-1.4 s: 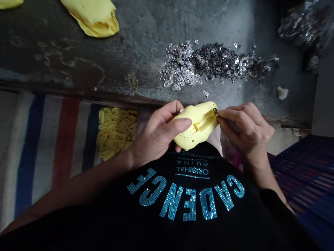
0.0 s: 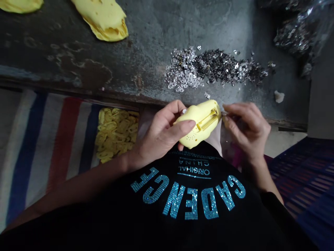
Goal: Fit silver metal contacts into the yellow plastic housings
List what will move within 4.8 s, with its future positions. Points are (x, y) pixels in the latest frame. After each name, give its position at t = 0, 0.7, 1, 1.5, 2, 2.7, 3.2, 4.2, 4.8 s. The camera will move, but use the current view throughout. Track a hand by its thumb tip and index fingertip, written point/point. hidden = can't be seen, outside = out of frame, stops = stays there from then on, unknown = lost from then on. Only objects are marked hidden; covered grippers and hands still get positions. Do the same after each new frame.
yellow plastic housing: (198, 123) (229, 142) (235, 150) (231, 153) (192, 111) (166, 116) (187, 115) (194, 126) (193, 126)
small silver metal contact: hidden hidden hidden hidden hidden (206, 95) (218, 103) (204, 121) (202, 121)
left hand: (200, 121)/(187, 121) (217, 179)/(226, 129) (214, 182)/(241, 127) (206, 183)/(240, 127) (183, 125)/(181, 119) (167, 118)/(162, 112) (179, 112)/(181, 114) (199, 124)/(188, 124) (195, 122)/(188, 124)
right hand: (222, 119)/(218, 110) (228, 126)/(231, 115) (239, 131)/(242, 116) (240, 140)/(239, 118) (199, 138)/(201, 114) (210, 95)/(207, 95) (215, 103)/(217, 106) (201, 129)/(210, 125) (195, 124)/(206, 121)

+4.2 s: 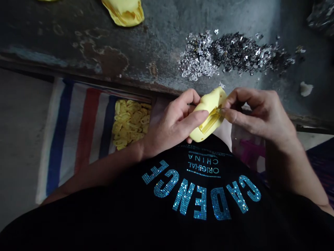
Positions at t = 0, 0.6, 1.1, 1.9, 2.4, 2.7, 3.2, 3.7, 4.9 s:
yellow plastic housing: (208, 114) (207, 116) (207, 115) (207, 115) (206, 117) (206, 116) (212, 112) (213, 113) (216, 118)
small silver metal contact: (219, 109) (216, 110) (217, 109) (217, 109) (214, 109) (213, 108) (219, 109) (221, 111) (222, 117)
left hand: (214, 113)/(201, 113) (209, 112)/(202, 113) (209, 110)/(203, 112) (208, 107)/(200, 111) (211, 108)/(200, 113) (209, 107)/(200, 113) (213, 109)/(209, 108) (212, 109)/(212, 100) (217, 117)/(217, 100)
right hand: (216, 117)/(225, 115) (209, 113)/(220, 112) (211, 112)/(221, 112) (225, 107)/(226, 110) (221, 118)/(212, 113) (219, 120)/(213, 112) (227, 111)/(225, 92) (232, 113)/(228, 92) (225, 118)/(223, 97)

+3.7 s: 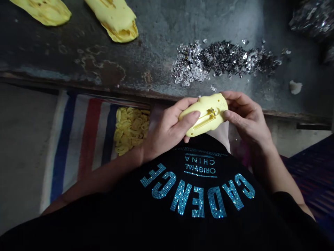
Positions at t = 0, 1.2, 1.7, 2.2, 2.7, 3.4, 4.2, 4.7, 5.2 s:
yellow plastic housing: (205, 114) (208, 120) (206, 119) (212, 116) (226, 131) (184, 114) (175, 107) (185, 105) (187, 107)
small silver metal contact: hidden hidden hidden hidden hidden hidden (221, 84) (230, 94) (234, 92)
left hand: (203, 111)/(204, 102) (208, 118)/(208, 102) (207, 118)/(210, 102) (211, 130)/(216, 101) (225, 170)/(230, 124) (181, 118)/(184, 106) (166, 104)/(170, 97) (174, 102)/(179, 95) (177, 103)/(180, 98)
right hand: (222, 114)/(219, 94) (216, 119)/(214, 99) (215, 119)/(215, 98) (212, 123)/(215, 95) (230, 137)/(241, 101) (191, 117)/(195, 89) (223, 82)/(222, 86) (231, 94)/(233, 97) (238, 96)/(235, 93)

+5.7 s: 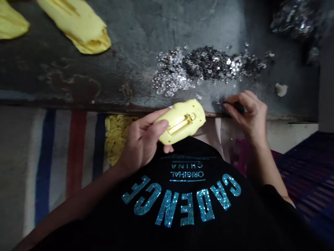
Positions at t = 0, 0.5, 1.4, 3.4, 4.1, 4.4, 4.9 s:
yellow plastic housing: (180, 121) (184, 127) (185, 126) hidden hidden hidden hidden
small silver metal contact: (221, 102) (199, 125) (194, 124) hidden hidden hidden hidden
left hand: (170, 119)/(176, 111) (180, 125)/(190, 112) (182, 126)/(190, 111) (112, 149)/(105, 144) (198, 145)/(212, 141) (203, 141)/(212, 134) (184, 131)/(197, 123)
right hand: (223, 104)/(223, 105) (204, 128)/(197, 128) (204, 124)/(204, 109) (187, 133)/(182, 123) (215, 136)/(199, 133) (206, 141)/(200, 130) (190, 126)/(176, 115)

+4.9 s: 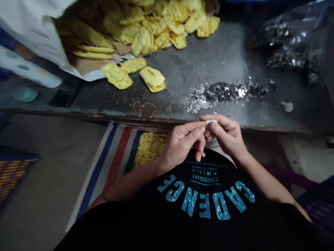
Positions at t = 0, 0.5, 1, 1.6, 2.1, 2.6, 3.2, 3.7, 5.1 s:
yellow plastic housing: (152, 77) (152, 77) (157, 78) (196, 114) (209, 127) (207, 124) (212, 126) (209, 125) (204, 125)
small silver metal contact: hidden hidden hidden hidden (255, 102) (248, 108) (244, 113) (227, 124) (224, 123)
left hand: (208, 128)/(216, 126) (154, 116)/(165, 107) (142, 108)/(143, 103) (192, 123)/(186, 115) (201, 126)/(198, 126) (200, 124)/(201, 122) (207, 123)/(205, 124) (206, 127)/(204, 127) (202, 131)/(201, 132)
right hand: (212, 125)/(203, 120) (168, 108)/(163, 90) (158, 87)/(156, 71) (198, 113)/(198, 102) (254, 105)/(252, 104) (250, 111)/(247, 111) (246, 116)/(247, 114) (231, 128)/(227, 127) (232, 129)/(221, 122)

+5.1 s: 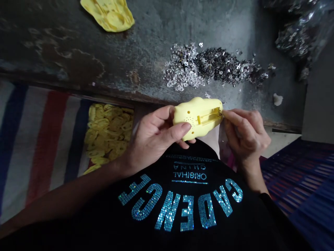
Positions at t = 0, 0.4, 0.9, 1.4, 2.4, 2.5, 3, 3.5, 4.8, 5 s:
yellow plastic housing: (198, 118) (197, 118) (198, 120) (200, 120) (196, 120) (196, 120) (200, 123) (198, 122) (199, 107) (197, 112)
small silver metal contact: (221, 113) (219, 113) (219, 117) (225, 115) (217, 116) (218, 117) (222, 116) (218, 120) (238, 106) (225, 110)
left hand: (191, 124)/(189, 124) (191, 126)/(189, 127) (196, 130)/(187, 128) (191, 133)/(191, 129) (190, 131)/(187, 125) (190, 131)/(186, 127) (194, 134)/(189, 130) (194, 132)/(188, 130) (193, 114)/(191, 111) (189, 119)/(189, 117)
right hand: (227, 121)/(219, 113) (225, 122)/(217, 113) (221, 117)/(221, 120) (225, 117)/(227, 124) (220, 123)/(216, 119) (220, 125)/(216, 120) (224, 120)/(222, 119) (214, 126)/(219, 121) (236, 110)/(235, 108) (225, 114)/(225, 112)

